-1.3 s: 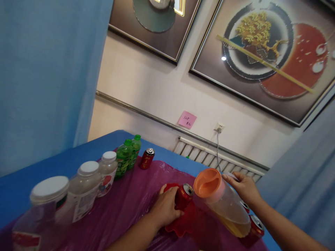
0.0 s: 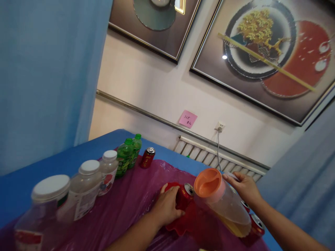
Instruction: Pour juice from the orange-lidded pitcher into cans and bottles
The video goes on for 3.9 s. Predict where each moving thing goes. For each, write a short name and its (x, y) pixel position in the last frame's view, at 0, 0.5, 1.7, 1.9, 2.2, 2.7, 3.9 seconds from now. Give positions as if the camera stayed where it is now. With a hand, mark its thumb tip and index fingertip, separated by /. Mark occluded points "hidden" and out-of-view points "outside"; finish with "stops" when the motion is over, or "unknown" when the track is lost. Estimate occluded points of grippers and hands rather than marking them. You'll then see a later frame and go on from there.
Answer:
clear pitcher with orange lid: (224, 202) (224, 202) (219, 197) (216, 190) (212, 186) (214, 183) (214, 183)
red can with silver top: (184, 197) (184, 196) (184, 194) (183, 191) (182, 189) (184, 190) (272, 248)
left hand: (185, 217)/(183, 193) (184, 216)/(183, 193) (183, 211)/(182, 186) (181, 206)/(181, 184) (180, 202)/(180, 183) (181, 202)/(183, 182) (183, 190)/(182, 179)
right hand: (223, 176)/(234, 186) (223, 177)/(231, 187) (237, 179)/(240, 194) (237, 181)/(239, 194) (233, 181)/(233, 194) (237, 191)/(234, 194) (264, 242)/(275, 246)

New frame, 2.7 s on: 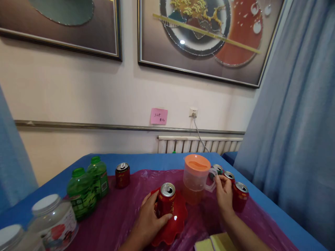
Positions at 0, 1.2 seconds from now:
red can with silver top: (166, 199) (259, 212)
left hand: (166, 214)/(164, 190) (165, 201)/(163, 188)
right hand: (217, 176)/(217, 178) (251, 211)/(261, 209)

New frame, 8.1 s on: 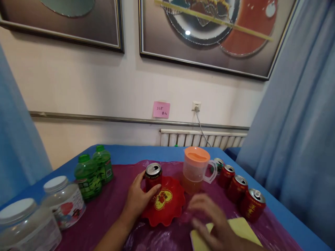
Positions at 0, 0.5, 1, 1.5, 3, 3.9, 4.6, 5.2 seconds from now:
clear pitcher with orange lid: (195, 170) (193, 170) (199, 161) (198, 172) (187, 181) (186, 182) stops
red can with black rim: (153, 178) (156, 186) (157, 187) (159, 189) (161, 193) stops
left hand: (157, 183)/(148, 171) (159, 193)/(154, 177) (159, 194)/(155, 178) (160, 198)/(157, 180) (163, 206)/(160, 185) (164, 209)/(161, 186) stops
right hand: (190, 224)/(187, 212) (210, 163)/(210, 172) (216, 146)/(221, 158) (210, 143)/(221, 155) (187, 155)/(205, 158) stops

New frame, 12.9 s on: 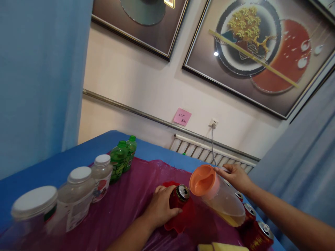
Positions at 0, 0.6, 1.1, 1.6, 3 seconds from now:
clear pitcher with orange lid: (217, 195) (217, 195) (217, 195) (216, 198) (212, 185)
left hand: (180, 214)/(180, 190) (180, 214)/(179, 190) (180, 214)/(180, 190) (179, 214)/(179, 189) (178, 204)/(178, 184)
right hand: (214, 169)/(229, 176) (214, 169)/(229, 177) (213, 169)/(228, 177) (213, 171)/(227, 179) (230, 172)/(232, 184)

